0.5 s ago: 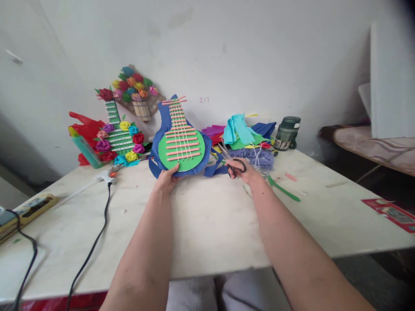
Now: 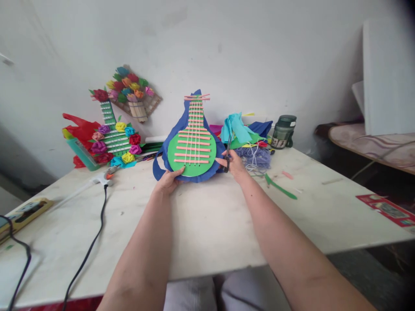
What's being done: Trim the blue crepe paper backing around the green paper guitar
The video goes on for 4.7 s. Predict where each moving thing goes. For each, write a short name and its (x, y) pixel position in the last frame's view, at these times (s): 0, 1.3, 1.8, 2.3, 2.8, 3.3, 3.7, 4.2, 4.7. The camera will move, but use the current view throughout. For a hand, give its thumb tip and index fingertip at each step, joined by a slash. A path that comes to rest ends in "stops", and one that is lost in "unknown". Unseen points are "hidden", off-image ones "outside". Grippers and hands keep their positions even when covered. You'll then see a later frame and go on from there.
green paper guitar with blue crepe backing: (193, 141) (208, 134) (209, 141) (205, 136) (184, 139) (180, 139) (190, 138) (187, 138) (193, 140)
black-handled scissors: (228, 155) (224, 153) (221, 155) (218, 157) (223, 160) (218, 169) (217, 165) stops
left hand: (185, 169)/(184, 161) (188, 160)/(186, 155) (196, 164)/(196, 162) (194, 163)/(191, 157) (181, 163)/(175, 157) (177, 162)/(171, 156) (182, 163)/(179, 158) (181, 163)/(176, 157) (184, 165)/(180, 160)
right hand: (216, 159)/(223, 155) (214, 157)/(224, 139) unknown

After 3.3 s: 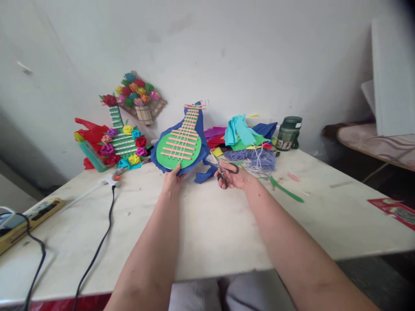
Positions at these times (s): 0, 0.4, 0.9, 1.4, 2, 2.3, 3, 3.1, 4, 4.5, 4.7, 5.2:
green paper guitar with blue crepe backing: (184, 141) (194, 140) (191, 140) (197, 142) (198, 143) (198, 143) (197, 142) (198, 142) (199, 145) stops
black-handled scissors: (222, 171) (221, 167) (222, 166) (222, 165) (223, 166) (223, 165) (224, 165) (226, 164) (229, 162) stops
left hand: (182, 163)/(176, 158) (186, 165)/(183, 160) (185, 165)/(181, 159) (188, 167)/(185, 161) (189, 167)/(186, 161) (189, 167)/(186, 161) (188, 167)/(184, 160) (188, 168)/(185, 161) (185, 169)/(183, 162) stops
right hand: (219, 161)/(216, 175) (222, 155)/(213, 169) (213, 159)/(217, 168) (218, 158)/(216, 168) (217, 156)/(219, 167) (216, 156)/(219, 166) (219, 156)/(219, 166) (221, 155)/(219, 166) (226, 153)/(223, 165) (230, 152)/(223, 164) (227, 154)/(223, 164) (226, 155)/(224, 163)

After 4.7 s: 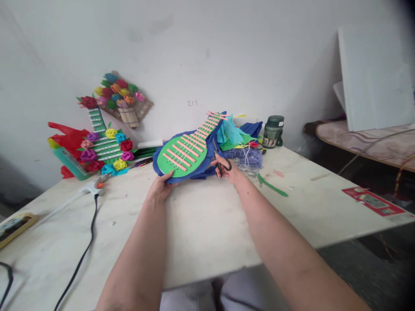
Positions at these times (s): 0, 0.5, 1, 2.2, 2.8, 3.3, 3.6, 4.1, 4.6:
black-handled scissors: (220, 162) (220, 163) (220, 162) (223, 161) (224, 163) (224, 163) (225, 161) (222, 164) (233, 157)
right hand: (215, 155)/(212, 165) (214, 155)/(213, 164) (214, 155)/(216, 163) (216, 157)/(218, 163) (220, 155)/(218, 165) (219, 156)/(219, 164) (218, 157)/(219, 162) (224, 157)/(218, 171) (225, 152)/(226, 154)

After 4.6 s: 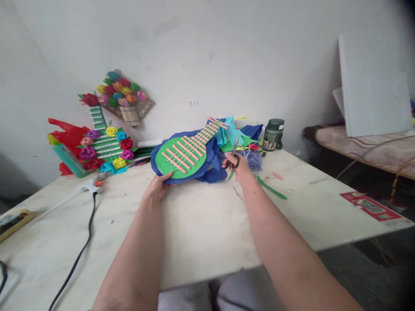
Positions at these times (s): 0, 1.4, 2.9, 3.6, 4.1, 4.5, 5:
green paper guitar with blue crepe backing: (191, 149) (199, 154) (199, 145) (205, 147) (204, 147) (191, 148) (175, 148)
black-handled scissors: (233, 158) hidden hidden hidden (215, 156) (216, 156) (221, 171)
left hand: (174, 174)/(172, 167) (175, 173)/(174, 166) (180, 170)/(179, 163) (184, 162)/(186, 162) (194, 165)/(193, 162) (180, 167)/(176, 163) (168, 168)/(160, 163)

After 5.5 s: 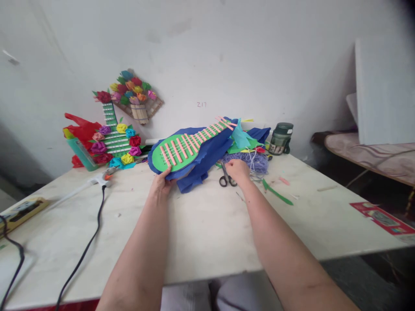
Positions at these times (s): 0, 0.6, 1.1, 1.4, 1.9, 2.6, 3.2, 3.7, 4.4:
green paper guitar with blue crepe backing: (187, 146) (206, 155) (210, 156) (211, 152) (191, 149) (179, 151) (181, 152) (182, 153) (187, 144)
left hand: (172, 167)/(169, 162) (182, 172)/(180, 164) (175, 161)/(183, 165) (194, 163)/(200, 167) (185, 164)/(185, 160) (170, 164)/(167, 159) (169, 164)/(166, 158) (166, 162)/(164, 158) (160, 158)/(161, 162)
right hand: (225, 164)/(226, 169) (216, 158)/(218, 166) (215, 161)/(219, 166) (213, 159)/(215, 166) (201, 165)/(202, 173) (242, 150)/(239, 154) (229, 159)/(227, 157) (225, 162)/(225, 155) (222, 156)/(218, 156)

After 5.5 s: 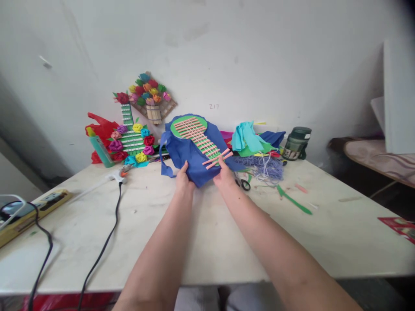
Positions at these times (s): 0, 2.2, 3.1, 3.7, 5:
green paper guitar with blue crepe backing: (197, 137) (197, 155) (198, 154) stops
black-handled scissors: (242, 182) hidden (227, 182) (235, 178) (243, 183)
left hand: (190, 161)/(191, 160) (198, 177)/(197, 172) unknown

